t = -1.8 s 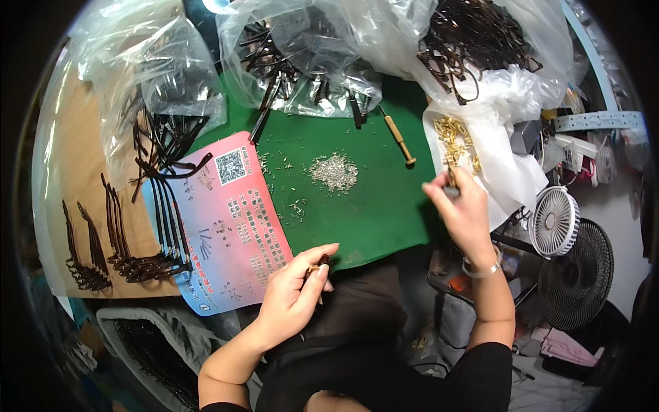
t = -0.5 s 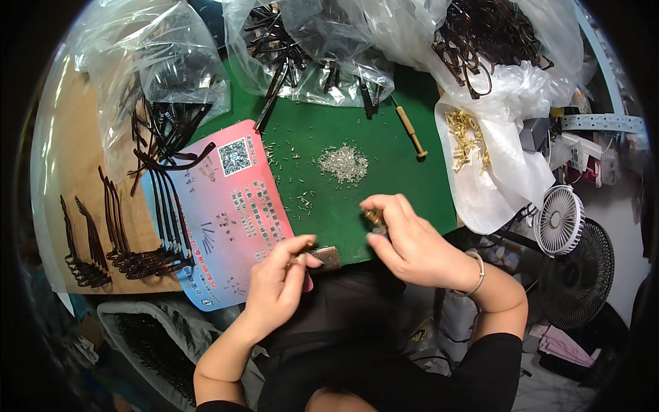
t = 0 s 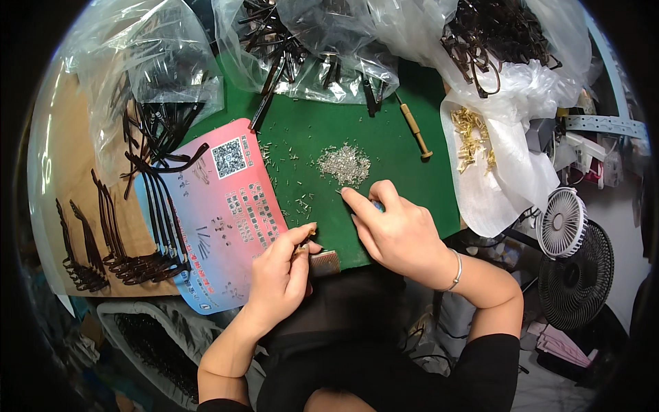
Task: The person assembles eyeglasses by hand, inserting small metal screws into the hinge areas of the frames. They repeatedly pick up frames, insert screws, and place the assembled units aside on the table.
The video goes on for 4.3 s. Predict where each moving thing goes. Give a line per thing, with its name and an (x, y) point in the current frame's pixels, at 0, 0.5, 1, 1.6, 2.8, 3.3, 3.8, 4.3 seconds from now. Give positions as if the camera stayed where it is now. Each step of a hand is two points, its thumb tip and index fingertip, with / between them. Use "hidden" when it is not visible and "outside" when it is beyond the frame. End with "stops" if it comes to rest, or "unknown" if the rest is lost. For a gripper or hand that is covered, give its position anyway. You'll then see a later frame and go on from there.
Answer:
electric screwdriver with brass tip: (376, 207) (372, 210) (328, 255) (330, 259) (483, 116) (523, 80) (499, 87) (320, 307)
dark brown eyeglass frame front: (482, 72) (482, 72) (482, 72) (482, 72) (482, 72) (482, 72) (481, 66) (301, 286)
dark brown temple arm: hidden hidden hidden hidden (265, 325) (262, 208) (222, 224) (202, 244)
dark brown temple arm: (306, 242) (297, 244) (300, 239) (299, 237) (289, 267) (244, 291) (261, 297) (252, 282)
left hand: (302, 250)/(311, 226) (295, 253)/(302, 232) (299, 250)/(302, 225) (297, 247)/(300, 219) (257, 302)/(278, 226) (264, 233)/(266, 238) (252, 232)/(249, 225) (265, 237)/(261, 229)
right hand: (364, 223)/(351, 193) (361, 228)/(343, 202) (335, 265)/(324, 247) (321, 250)/(305, 243) (469, 119)/(478, 108) (511, 84)/(515, 74) (500, 93)/(501, 91) (332, 300)/(329, 298)

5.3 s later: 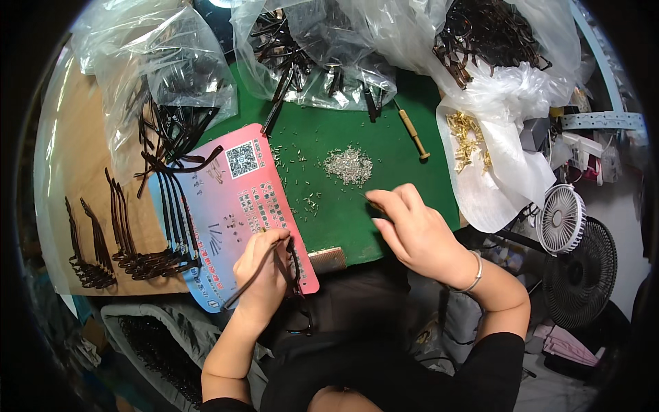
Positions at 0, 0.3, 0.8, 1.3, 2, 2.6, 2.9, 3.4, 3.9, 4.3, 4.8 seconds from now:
electric screwdriver with brass tip: (378, 207) (381, 197) (379, 195) (373, 193) (337, 237) (323, 235) (311, 242) (337, 215) (366, 209) (360, 214) (369, 217)
dark brown eyeglass frame front: (297, 294) (301, 289) (302, 288) (301, 288) (295, 292) (297, 294) (297, 294) (283, 251) (281, 239) (281, 239) (276, 237)
dark brown temple arm: (253, 276) (255, 278) (258, 279) (260, 279) (241, 249) (243, 238) (245, 250) (236, 241) (233, 211) (233, 211) (220, 231)
dark brown temple arm: (283, 270) (282, 269) (285, 271) (286, 271) (278, 272) (281, 269) (282, 269) (262, 235) (203, 291) (189, 289) (304, 347)
left hand: (279, 238)/(282, 232) (284, 240)/(289, 232) (284, 239)/(288, 231) (284, 238)/(288, 231) (286, 236)/(289, 231) (287, 234)/(288, 227) (288, 232)/(289, 228) (264, 202)/(262, 192) (252, 249)/(257, 247) (242, 283)/(250, 270) (302, 293)/(303, 287)
right hand: (378, 225)/(374, 198) (369, 209)/(356, 182) (366, 206)/(356, 179) (363, 205)/(343, 177) (331, 257)/(307, 242) (328, 244)/(308, 225) (327, 244)/(309, 226) (332, 238)/(329, 203) (355, 229)/(341, 203) (356, 229)/(332, 205) (360, 234)/(336, 210)

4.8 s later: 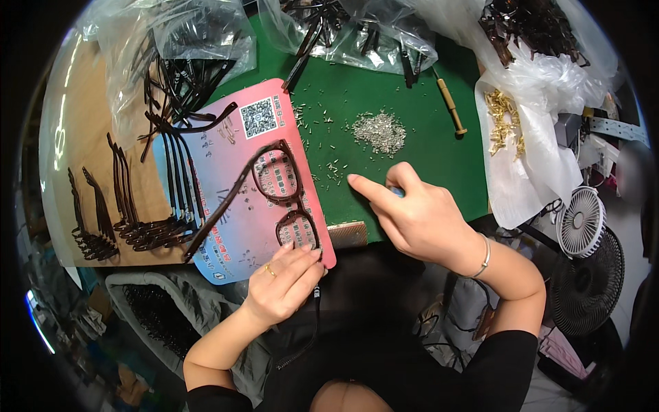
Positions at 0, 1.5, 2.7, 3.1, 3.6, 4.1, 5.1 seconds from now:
electric screwdriver with brass tip: (396, 192) (358, 241) (375, 208) (386, 203) (383, 200) (395, 205) (489, 108)
dark brown eyeglass frame front: (291, 206) (292, 192) (149, 328) hidden hidden hidden hidden
dark brown temple arm: (229, 198) (212, 140) (102, 275) hidden hidden hidden hidden
dark brown temple arm: (314, 330) (288, 316) (156, 283) hidden hidden hidden hidden
large stack of assembled eyeglasses: (154, 227) (154, 227) (154, 227) (158, 223) (98, 229) (94, 251) (94, 251)
small stack of assembled eyeglasses: (94, 240) (94, 240) (94, 240) (94, 240) (63, 221) (76, 235) (76, 235)
left hand: (316, 270)/(318, 263) (310, 250)/(309, 248) (129, 315)/(125, 297) (193, 255)/(170, 215) (84, 235)/(82, 213) (111, 208)/(108, 184) (222, 191)/(227, 165)
right hand: (384, 210)/(361, 181) (354, 257)/(336, 245) (370, 225)/(358, 190) (380, 220)/(371, 188) (379, 212)/(368, 185) (380, 216)/(373, 188) (491, 118)/(495, 116)

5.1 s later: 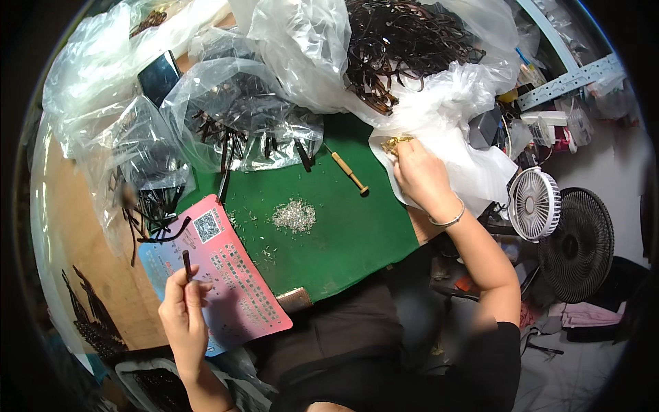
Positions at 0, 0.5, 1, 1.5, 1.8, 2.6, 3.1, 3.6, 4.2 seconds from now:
electric screwdriver with brass tip: (395, 150) (420, 147) (326, 270) (319, 269) (332, 265) (336, 244) (300, 292) (297, 290) (300, 285)
dark brown temple arm: (187, 266) (269, 284) (302, 304) (304, 303) (291, 295) (279, 289) (278, 283) stops
left hand: (192, 282)/(192, 263) (269, 292)/(271, 266) (303, 310)/(306, 293) (304, 307)/(313, 291) (286, 305)/(290, 287) (277, 294)/(279, 279) (279, 289)/(276, 275) (279, 288)/(277, 273) (279, 287)/(276, 269)
right hand: (399, 159)/(403, 155) (408, 156)/(416, 153) (310, 295)/(311, 282) (301, 303)/(308, 281) (324, 288)/(324, 253) (332, 257)/(311, 236) (309, 302)/(295, 288) (305, 299)/(291, 284) (303, 298)/(287, 281)

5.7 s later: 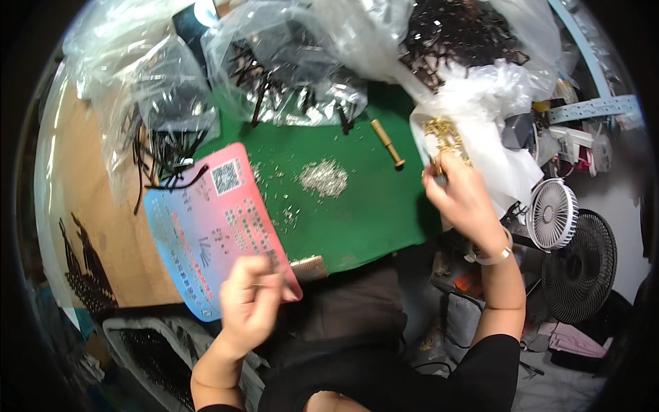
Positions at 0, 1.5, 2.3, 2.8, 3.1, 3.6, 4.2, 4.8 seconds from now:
electric screwdriver with brass tip: (439, 173) (367, 223) (363, 225) (314, 261) (317, 259) (311, 258) (330, 259) (353, 219)
dark brown temple arm: (266, 285) (303, 251) (290, 255) (292, 251) (294, 251) (295, 248) (261, 245) (246, 285)
left hand: (277, 278)/(277, 264) (296, 263)/(303, 237) (289, 260)/(296, 241) (292, 263)/(293, 238) (292, 261)/(293, 237) (292, 262)/(294, 235) (270, 259)/(276, 238) (269, 263)/(275, 253)
right hand: (426, 182)/(429, 175) (359, 242)/(348, 216) (357, 238)/(339, 212) (320, 273)/(309, 256) (317, 265)/(305, 255) (316, 267)/(307, 251) (339, 268)/(335, 248) (346, 236)/(351, 216)

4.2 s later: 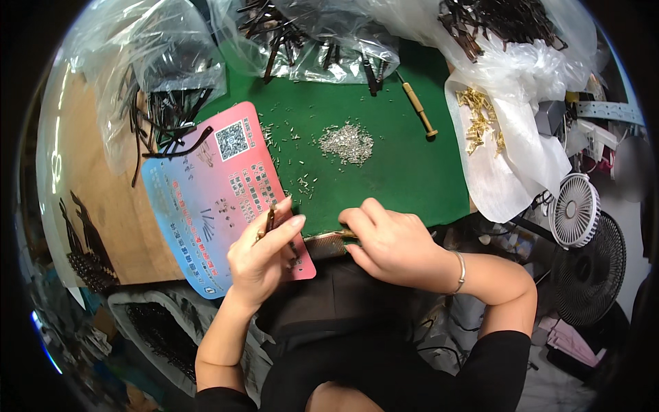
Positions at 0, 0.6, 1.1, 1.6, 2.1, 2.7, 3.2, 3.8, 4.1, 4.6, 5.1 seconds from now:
electric screwdriver with brass tip: (347, 235) (374, 191) (485, 21) outside (503, 24) (340, 286) (343, 284) (389, 213) (358, 199) (347, 202) (331, 225)
dark brown temple arm: hidden (256, 302) (235, 229) (234, 237) (237, 237) (198, 213) (203, 228) (246, 277) (254, 287) (260, 280) (230, 265)
dark brown temple arm: (271, 218) (253, 264) (303, 263) (300, 265) (300, 263) (279, 262) (300, 257) (325, 243) (323, 248) (327, 245) (303, 250)
dark brown eyeglass frame front: hidden hidden hidden hidden (481, 33) (319, 263) (306, 269) (289, 286) (291, 286) (295, 285) (289, 287)
left hand: (280, 234)/(288, 213) (279, 238)/(286, 227) (279, 223)/(274, 222) (279, 222)/(276, 218) (281, 220)/(276, 216) (260, 211)/(258, 205) (262, 222)/(263, 218) (268, 238)/(275, 225) (273, 239)/(280, 226) (280, 238)/(285, 222) (274, 233)/(280, 222)
right hand: (356, 245)/(353, 223) (366, 210)/(373, 188) (479, 30)/(478, 30) outside (502, 33)/(504, 28) (358, 275)/(352, 275) (350, 280)/(323, 274) (384, 236)/(379, 204) (351, 220)/(331, 189) (345, 217)/(320, 192) (326, 246)/(309, 234)

